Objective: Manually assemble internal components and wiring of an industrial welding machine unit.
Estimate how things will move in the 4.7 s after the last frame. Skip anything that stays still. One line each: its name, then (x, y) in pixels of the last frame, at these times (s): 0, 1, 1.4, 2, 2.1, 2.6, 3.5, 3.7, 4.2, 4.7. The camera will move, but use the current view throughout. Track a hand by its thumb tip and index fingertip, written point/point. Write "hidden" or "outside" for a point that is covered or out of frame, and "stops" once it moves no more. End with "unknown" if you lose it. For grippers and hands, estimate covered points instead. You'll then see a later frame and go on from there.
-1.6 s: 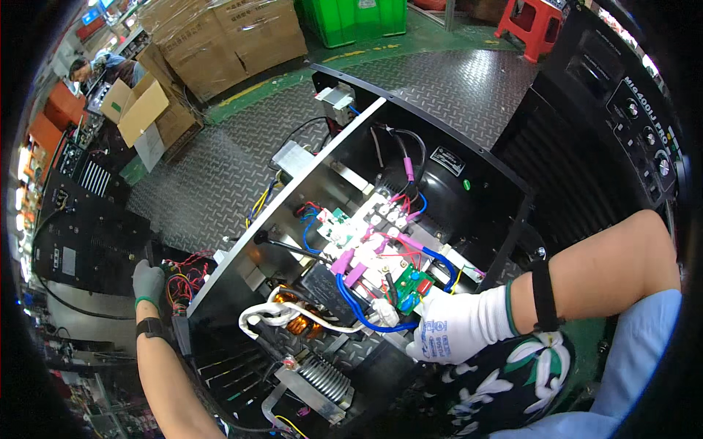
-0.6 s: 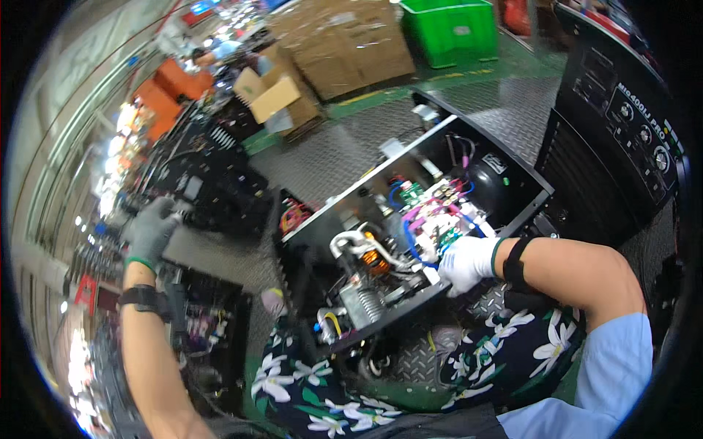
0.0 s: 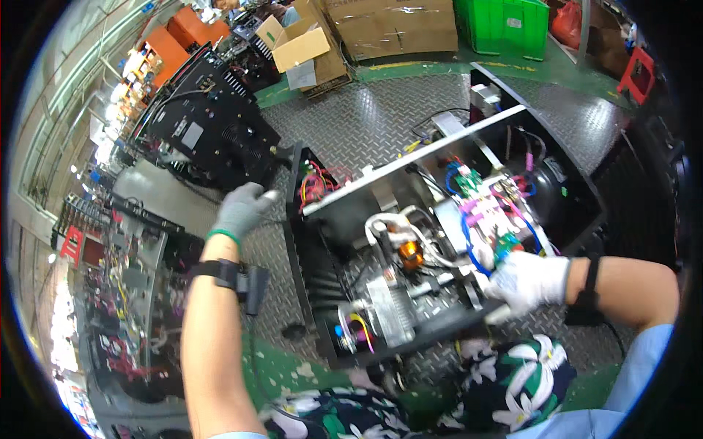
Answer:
open black welding machine: (434, 219) (443, 219) (441, 196) (445, 210) (447, 213) (452, 208) (465, 307) (472, 315) (493, 296) (490, 260)
left hand: (274, 195)/(258, 194) (237, 188)/(232, 179) (287, 180)/(292, 175) (259, 181)/(258, 175) (252, 178)/(250, 173) (192, 165)/(218, 152) unknown
right hand: (495, 321)/(498, 288) (495, 338)/(496, 327) (502, 332)/(505, 316) (505, 310)/(493, 322) (499, 318)/(485, 328) (485, 335)/(476, 344) (478, 379)/(456, 376) (497, 388)/(473, 376) (604, 361)/(583, 360) (552, 380)/(537, 347)

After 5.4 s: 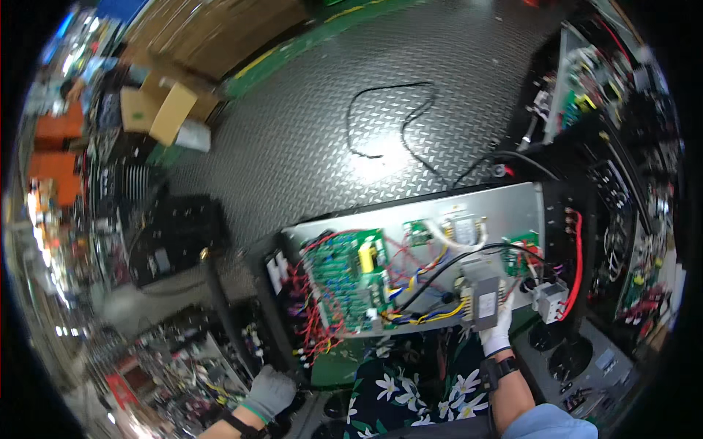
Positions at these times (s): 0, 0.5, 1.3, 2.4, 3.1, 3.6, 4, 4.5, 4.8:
open black welding machine: (423, 269) (386, 265) (389, 317) (403, 300) stops
left hand: (288, 387)/(282, 391) (315, 404)/(311, 408) (323, 397)/(312, 400) (364, 303)/(358, 287) (366, 308)/(364, 293) (370, 301)/(367, 291) (367, 301)/(367, 289) (357, 299)/(352, 294) (368, 325)/(369, 326)
right hand: (512, 291)/(492, 283) (498, 249)/(483, 249) (497, 257)/(481, 246) (446, 335)/(441, 331) (388, 301)/(389, 297) (390, 302)/(386, 307) (411, 322)/(409, 322) (399, 302)/(395, 294) (384, 325)/(376, 315)

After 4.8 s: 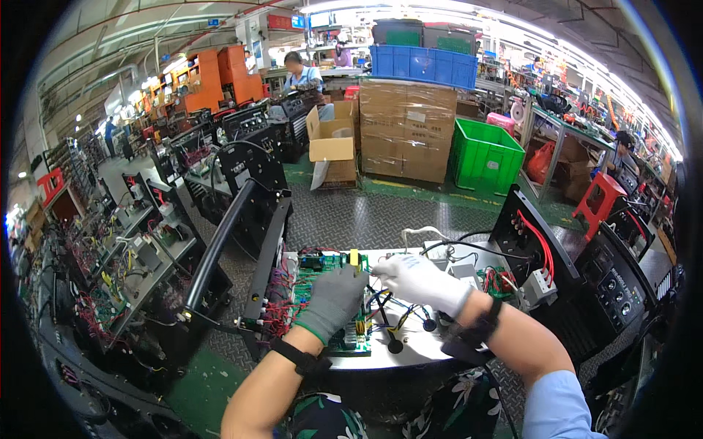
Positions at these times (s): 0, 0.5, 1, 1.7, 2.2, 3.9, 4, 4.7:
left hand: (361, 286)/(364, 283) (375, 300)/(375, 286) (367, 412)/(371, 397) (343, 408)/(347, 393) (347, 405)/(348, 392) (292, 332)/(294, 308) (289, 330)/(292, 307) (279, 324)/(287, 308)
right hand: (382, 280)/(379, 276) (375, 279)/(382, 284) (374, 287)/(384, 284) (373, 288)/(379, 284) (373, 287)/(388, 285) (436, 424)/(421, 409) (435, 425)/(420, 409) (440, 426)/(425, 415)

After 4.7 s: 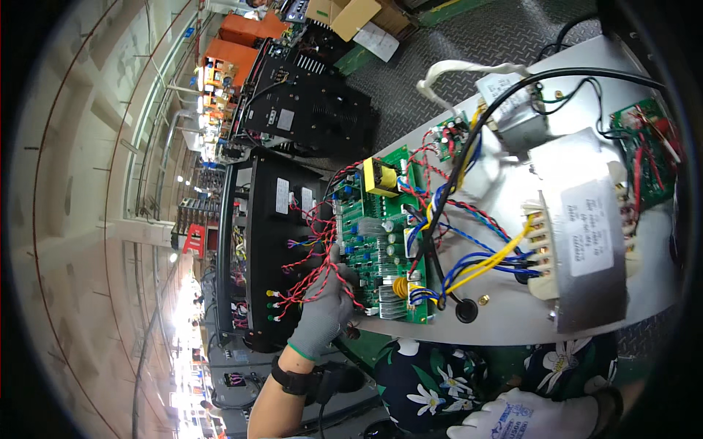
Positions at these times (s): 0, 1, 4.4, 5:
bunch of white zip ties: hidden hidden (370, 388) (386, 418)
left hand: (339, 286)/(344, 262) (348, 282)/(349, 270) (343, 381)/(350, 378) (356, 394)/(392, 389)

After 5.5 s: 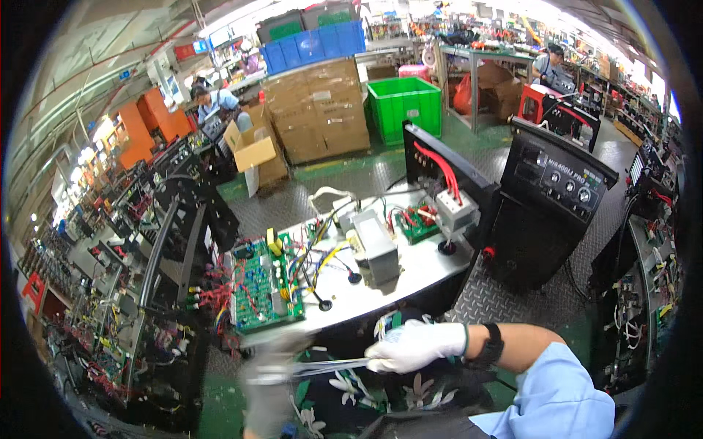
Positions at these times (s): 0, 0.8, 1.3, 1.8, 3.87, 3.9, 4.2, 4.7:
bunch of white zip ties: (313, 369) (342, 347) (303, 325) (380, 272) (383, 198) (384, 195) (376, 189) (381, 191)
left hand: (289, 350)/(288, 331) (354, 354)/(355, 357) (314, 329)/(311, 307) (365, 273)/(388, 249) (380, 206)/(378, 204) (381, 203)/(379, 201) (385, 203)/(389, 208) (389, 205)/(390, 210)
right hand: (373, 365)/(381, 364) (354, 338)/(357, 338) (370, 290)/(370, 294) (394, 265)/(388, 263) (400, 217)/(400, 211) (400, 213)/(400, 206) (395, 212)/(397, 206) (401, 215)/(401, 208)

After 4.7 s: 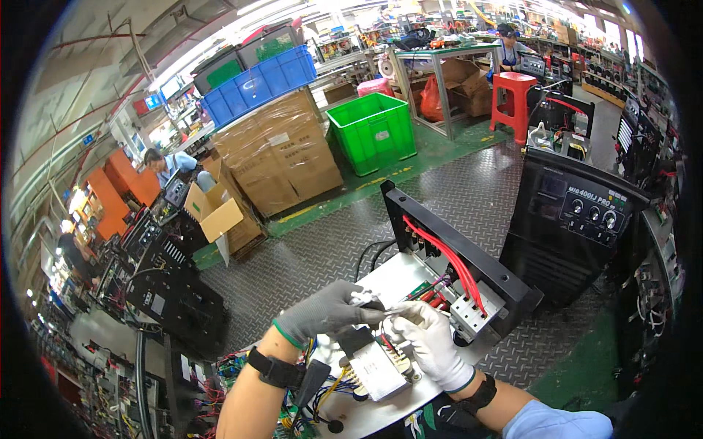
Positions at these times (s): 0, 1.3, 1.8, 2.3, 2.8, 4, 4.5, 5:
bunch of white zip ties: (364, 297) (361, 296) hidden hidden hidden outside (331, 316) (331, 316)
single white zip tie: (392, 313) (386, 306) (397, 340) (394, 312) (392, 302) hidden hidden hidden
left hand: (379, 318)/(380, 317) (375, 310)/(361, 295) (375, 317)/(361, 307) (382, 320)/(379, 298) (384, 314)/(385, 292) outside/(388, 434) (332, 332)/(324, 327) (336, 316)/(331, 318)
right hand: (396, 320)/(393, 309) (395, 300)/(392, 286) (413, 350)/(407, 339) (406, 331)/(405, 306) (398, 280)/(388, 295) (396, 437)/(388, 427) (342, 296)/(334, 295) (337, 296)/(331, 296)

